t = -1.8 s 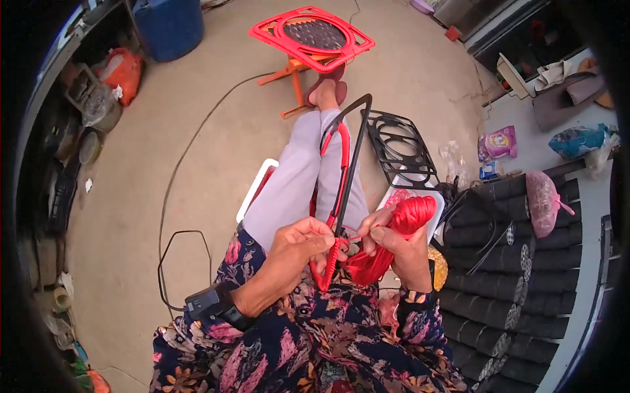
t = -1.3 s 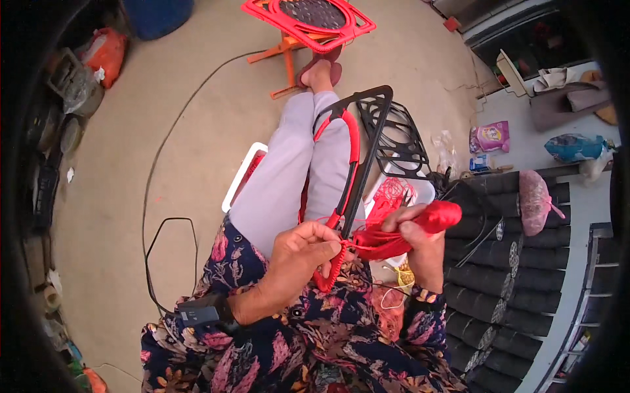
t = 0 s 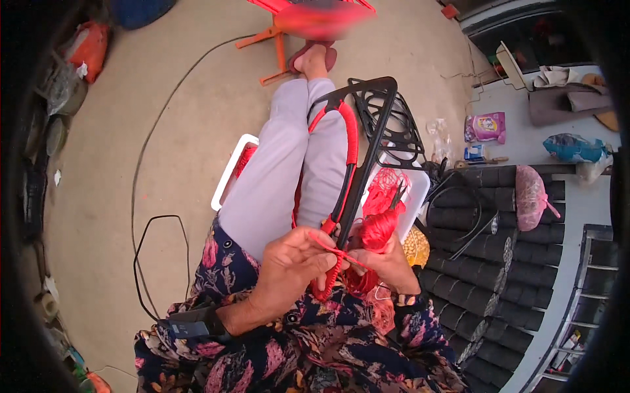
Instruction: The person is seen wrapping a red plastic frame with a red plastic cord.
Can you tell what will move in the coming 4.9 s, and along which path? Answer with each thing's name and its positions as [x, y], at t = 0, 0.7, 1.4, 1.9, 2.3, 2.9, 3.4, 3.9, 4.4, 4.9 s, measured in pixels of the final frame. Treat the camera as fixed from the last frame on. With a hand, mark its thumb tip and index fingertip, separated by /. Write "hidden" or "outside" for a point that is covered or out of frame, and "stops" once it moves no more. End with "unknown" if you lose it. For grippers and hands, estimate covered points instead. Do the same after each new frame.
bundle of red plastic cord: [374, 246] [381, 242] [385, 220] [368, 210] [358, 193] [341, 159] [329, 181] [246, 163] [272, 195] [285, 191]
black plastic frame partly wrapped in red cord: [349, 185] [344, 186] [337, 186] [362, 175] [362, 175] [322, 185] [310, 197] [314, 174] [317, 178] [324, 181]
left hand: [334, 258]/[333, 245] [329, 250]/[334, 242] [312, 246]/[319, 228] [361, 230]/[358, 181] [341, 193]/[335, 178] [304, 164]/[309, 156] [287, 195]/[298, 177] [220, 183]/[237, 172] [289, 226]/[284, 202] [305, 235]/[300, 207]
right hand: [350, 254]/[346, 240] [362, 249]/[358, 243] [368, 230]/[370, 212] [366, 228]/[377, 197] [355, 204]/[371, 174] [329, 226]/[326, 218] [313, 226]/[302, 217] [310, 227]/[296, 216] [310, 230]/[300, 210] [307, 246]/[309, 207]

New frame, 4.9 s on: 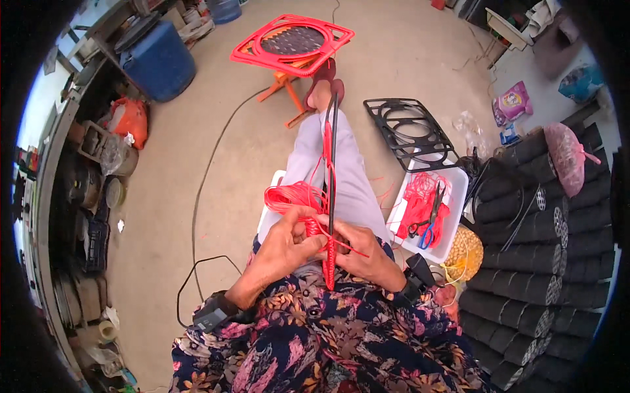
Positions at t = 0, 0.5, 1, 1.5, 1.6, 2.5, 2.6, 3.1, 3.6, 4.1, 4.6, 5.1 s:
bundle of red plastic cord: [299, 204] [304, 212] [314, 221] [335, 242] [351, 233] [396, 210] [383, 208] [501, 235] [476, 271] [386, 239] [393, 256] [371, 296]
black plastic frame partly wrapped in red cord: [331, 191] [336, 192] [344, 188] [344, 188] [341, 188] [335, 188] [337, 187] [338, 190] [338, 190] [337, 190] [335, 190] [340, 190]
left hand: [321, 238]/[317, 217] [323, 246]/[323, 235] [331, 244]/[332, 234] [339, 232]/[346, 228] [336, 236]/[342, 230] [335, 240]/[341, 232] [334, 240]/[343, 231] [334, 235]/[339, 227] [335, 237]/[344, 232] [333, 238]/[340, 234] [331, 240]/[339, 232] [338, 240]/[346, 228]
right hand: [325, 249]/[320, 214] [326, 251]/[327, 224] [337, 254]/[336, 235] [354, 239]/[346, 230] [366, 231]/[353, 222] [442, 203]/[421, 169] [413, 199]/[398, 169] [592, 110]/[568, 100] [459, 284]/[465, 267] [368, 234]/[365, 217] [375, 269]/[381, 262] [346, 321]/[346, 299]

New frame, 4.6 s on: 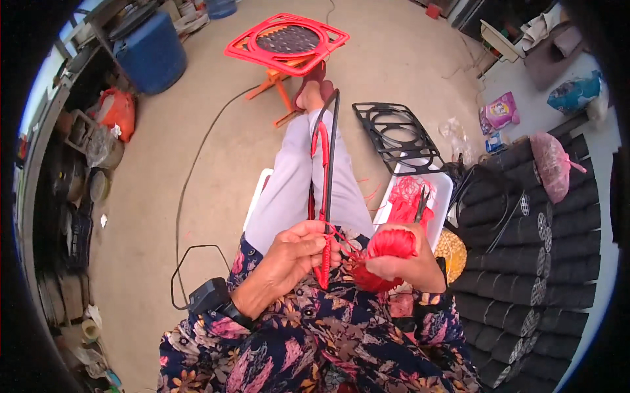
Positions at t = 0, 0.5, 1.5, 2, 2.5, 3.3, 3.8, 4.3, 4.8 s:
bundle of red plastic cord: [386, 253] [366, 293] [382, 296] [388, 291] [397, 282] [397, 287] [417, 255] [420, 252] [412, 216]
black plastic frame partly wrapped in red cord: [327, 189] [328, 190] [326, 192] [326, 192] [321, 191] [319, 190] [328, 184] [341, 182] [335, 185]
left hand: [322, 238]/[330, 231] [329, 238]/[337, 227] [324, 235]/[336, 236] [327, 239]/[343, 237] [321, 240]/[323, 234] [314, 237]/[317, 237] [319, 241]/[321, 236] [328, 250]/[331, 241] [322, 246]/[319, 234]
right hand: [369, 266]/[374, 260] [341, 318]/[341, 297] [362, 323]/[362, 309] [368, 317]/[371, 302] [382, 305]/[383, 289] [377, 309]/[381, 294] [399, 271]/[403, 258] [401, 267]/[405, 253] [397, 209]/[401, 205]

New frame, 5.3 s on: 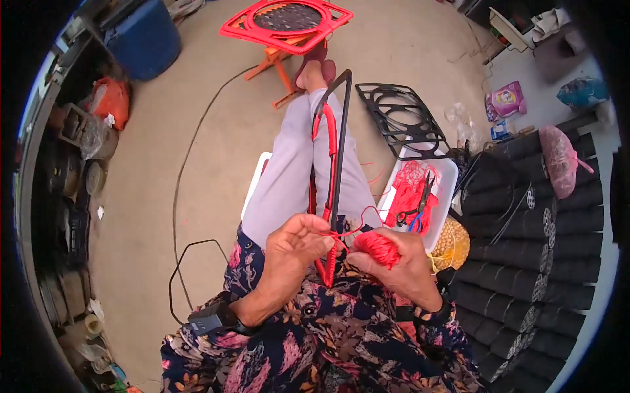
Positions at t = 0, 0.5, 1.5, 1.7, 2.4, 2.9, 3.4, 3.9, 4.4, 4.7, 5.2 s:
bundle of red plastic cord: [378, 250] [374, 256] [420, 186] [352, 186] [371, 168] [390, 171] [384, 163] [370, 169] [507, 136] [568, 153] [561, 126]
black plastic frame partly wrapped in red cord: [333, 175] [330, 173] [332, 164] [332, 164] [332, 164] [321, 176] [319, 194] [314, 196] [318, 176] stops
left hand: [329, 240]/[328, 228] [333, 243]/[329, 227] [312, 207]/[313, 192] [362, 206]/[357, 174] [294, 152]/[303, 144] [303, 235]/[308, 231] [309, 199]/[313, 171] [329, 209]/[331, 167] [344, 213]/[345, 181] [391, 237]/[386, 170] [391, 272]/[395, 253]
right hand: [352, 258]/[361, 244] [347, 265]/[358, 256] [391, 188]/[404, 153] [338, 208]/[338, 132] [367, 198]/[367, 172] [383, 194]/[383, 174] [375, 195]/[380, 168] [369, 197]/[372, 172] [490, 156]/[477, 132] [584, 142]/[569, 120] [579, 113]/[575, 110]

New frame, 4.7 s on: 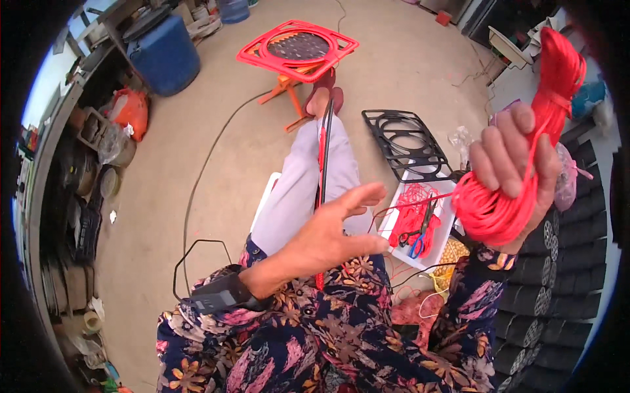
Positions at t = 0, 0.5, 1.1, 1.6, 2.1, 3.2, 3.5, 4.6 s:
bundle of red plastic cord: [532, 147] [544, 131] [377, 251] [332, 250] [318, 241] [309, 225] [334, 201] [386, 243]
left hand: [382, 242]/[380, 185] [383, 274]/[388, 259] [303, 218]/[307, 218] [308, 247]/[309, 248] [299, 236]/[302, 237] [270, 219]/[280, 220] [293, 216]/[300, 218] [328, 242]/[338, 236]
right hand: [549, 134]/[528, 117] [561, 115]/[556, 113] [384, 258]/[374, 242] [345, 260]/[344, 244] [338, 241]/[335, 215] [314, 232]/[320, 213] [377, 174]/[342, 152] [380, 233]/[378, 225]

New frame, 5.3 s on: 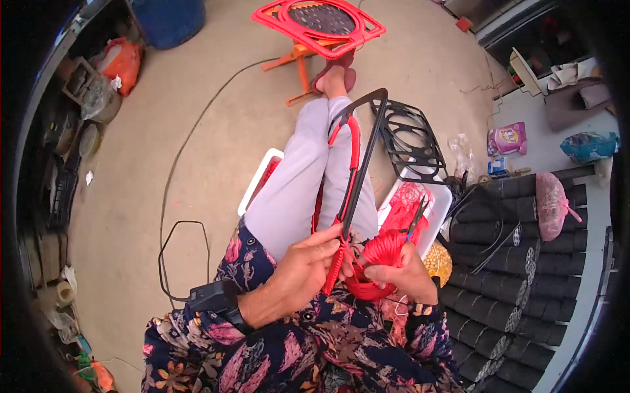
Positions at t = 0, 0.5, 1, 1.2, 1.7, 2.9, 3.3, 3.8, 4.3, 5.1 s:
bundle of red plastic cord: [379, 263] [382, 260] [388, 268] [386, 268] [397, 240] [380, 261] [386, 254] [462, 174] [311, 201] [224, 241]
black plastic frame partly wrapped in red cord: [354, 187] [359, 187] [356, 189] [356, 188] [344, 189] [335, 191] [333, 187] [349, 211] [349, 211] [338, 186]
left hand: [335, 244]/[348, 231] [337, 241]/[351, 234] [341, 243]/[350, 243] [338, 245]/[348, 242] [323, 234]/[336, 236] [321, 236]/[328, 231] [319, 232]/[329, 231] [257, 176]/[271, 156] [281, 253]/[256, 150] [117, 146]/[217, 82]
right hand: [367, 269]/[366, 263] [371, 260]/[370, 255] [381, 276]/[383, 278] [383, 280]/[384, 277] [382, 247]/[385, 240] [365, 273]/[359, 259] [370, 263]/[365, 252] [426, 171]/[442, 140] [240, 271]/[235, 157] [289, 242]/[278, 215]

